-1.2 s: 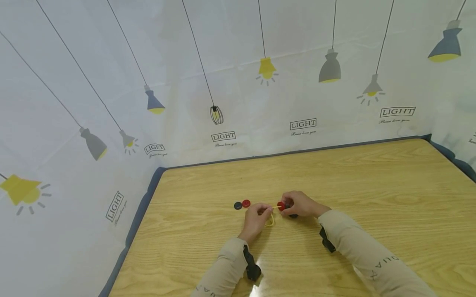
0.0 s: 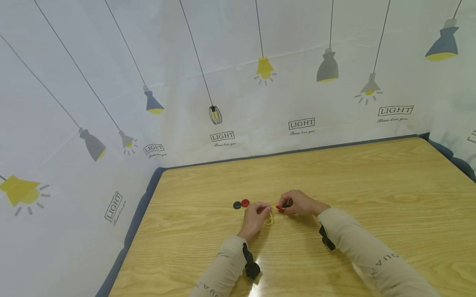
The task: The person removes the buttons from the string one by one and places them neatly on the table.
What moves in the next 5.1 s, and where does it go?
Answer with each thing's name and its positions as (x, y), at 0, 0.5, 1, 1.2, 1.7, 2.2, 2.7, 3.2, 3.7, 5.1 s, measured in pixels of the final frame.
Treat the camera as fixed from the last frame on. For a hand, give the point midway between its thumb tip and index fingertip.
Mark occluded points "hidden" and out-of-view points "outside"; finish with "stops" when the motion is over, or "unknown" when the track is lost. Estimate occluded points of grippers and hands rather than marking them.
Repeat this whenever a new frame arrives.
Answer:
yellow string: (271, 216) (271, 216) (271, 215) (271, 216) (273, 216) (274, 214) (274, 214) (277, 213) (279, 220) (277, 204)
red button: (280, 209) (280, 209) (280, 209) (281, 209) (282, 208) (281, 207) (281, 205) (281, 203) (279, 202) (269, 201)
left hand: (270, 204) (270, 204) (270, 204) (270, 204) (272, 204) (273, 201) (273, 202) (277, 201) (279, 201) (270, 199)

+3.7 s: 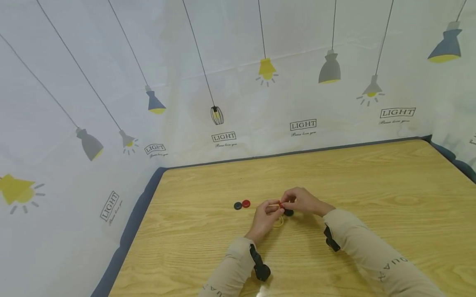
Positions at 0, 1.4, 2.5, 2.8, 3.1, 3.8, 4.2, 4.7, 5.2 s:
yellow string: (280, 221) (278, 205) (267, 204) (265, 205) (267, 211) stops
red button: (280, 204) (270, 203) (242, 202) (236, 203) (231, 203) stops
left hand: (280, 202) (271, 200) (244, 200) (239, 200) (235, 200) (232, 203) stops
right hand: (280, 203) (287, 202) stops

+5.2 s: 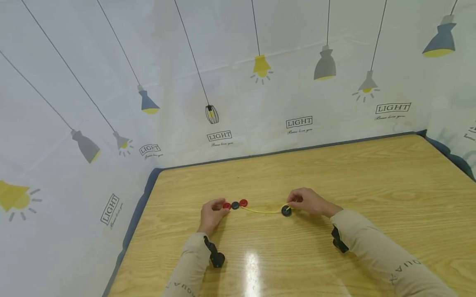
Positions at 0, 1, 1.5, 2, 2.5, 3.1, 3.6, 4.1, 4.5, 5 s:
yellow string: (265, 212) (272, 212) (282, 203) (281, 204) (277, 204) (278, 204) (279, 204) (278, 205) (275, 205) (274, 205)
left hand: (228, 201) (269, 196) (282, 200) (280, 199) (274, 198) (275, 198) (278, 202) (276, 202) stops
right hand: (287, 202) (283, 200) (283, 200) (282, 203) (280, 203) (279, 202) (278, 202) (280, 205) (279, 206) (277, 209)

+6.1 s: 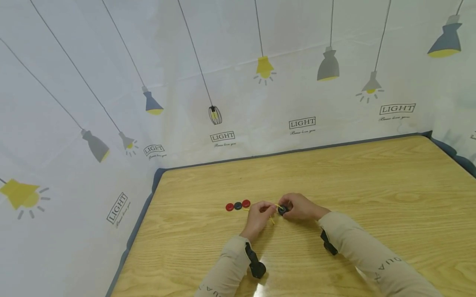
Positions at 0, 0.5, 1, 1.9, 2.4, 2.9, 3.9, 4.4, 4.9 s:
dark button: (283, 211) (286, 209) (287, 208) (291, 204) (290, 206) (292, 206) (287, 213) stops

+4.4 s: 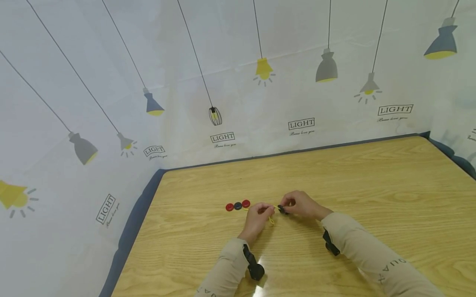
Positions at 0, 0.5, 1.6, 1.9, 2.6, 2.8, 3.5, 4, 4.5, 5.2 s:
yellow string: (271, 218) (273, 218) (277, 223) (277, 223) (278, 221) (278, 221) (278, 218) (278, 206) (272, 208) (264, 208)
dark button: (281, 209) (281, 209) (281, 209) (280, 209) (281, 207) (281, 207) (280, 204) (269, 205) (255, 209) (235, 209)
left hand: (273, 204) (274, 204) (280, 205) (282, 206) (280, 203) (281, 203) (279, 201) (270, 202) (257, 206) (237, 206)
right hand: (281, 205) (280, 206) (280, 205) (280, 205) (280, 203) (280, 203) (283, 202) (286, 202) (288, 203) (291, 203)

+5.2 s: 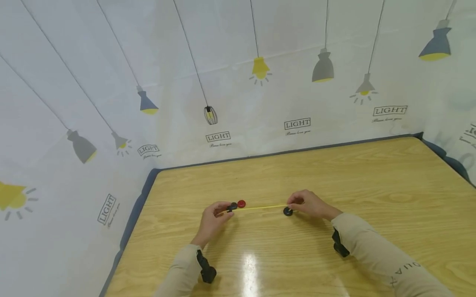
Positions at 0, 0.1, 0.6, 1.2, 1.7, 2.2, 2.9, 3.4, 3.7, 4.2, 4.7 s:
yellow string: (259, 208) (258, 208) (258, 208) (257, 214) (257, 215) (257, 215) (257, 214) (257, 214) (271, 212) (246, 215) (246, 215)
dark button: (230, 210) (227, 210) (218, 211) stops
left hand: (233, 206) (231, 206) (223, 207) (219, 206) (219, 204) (219, 205) (217, 200) (244, 199) (267, 205) (280, 204) (280, 204)

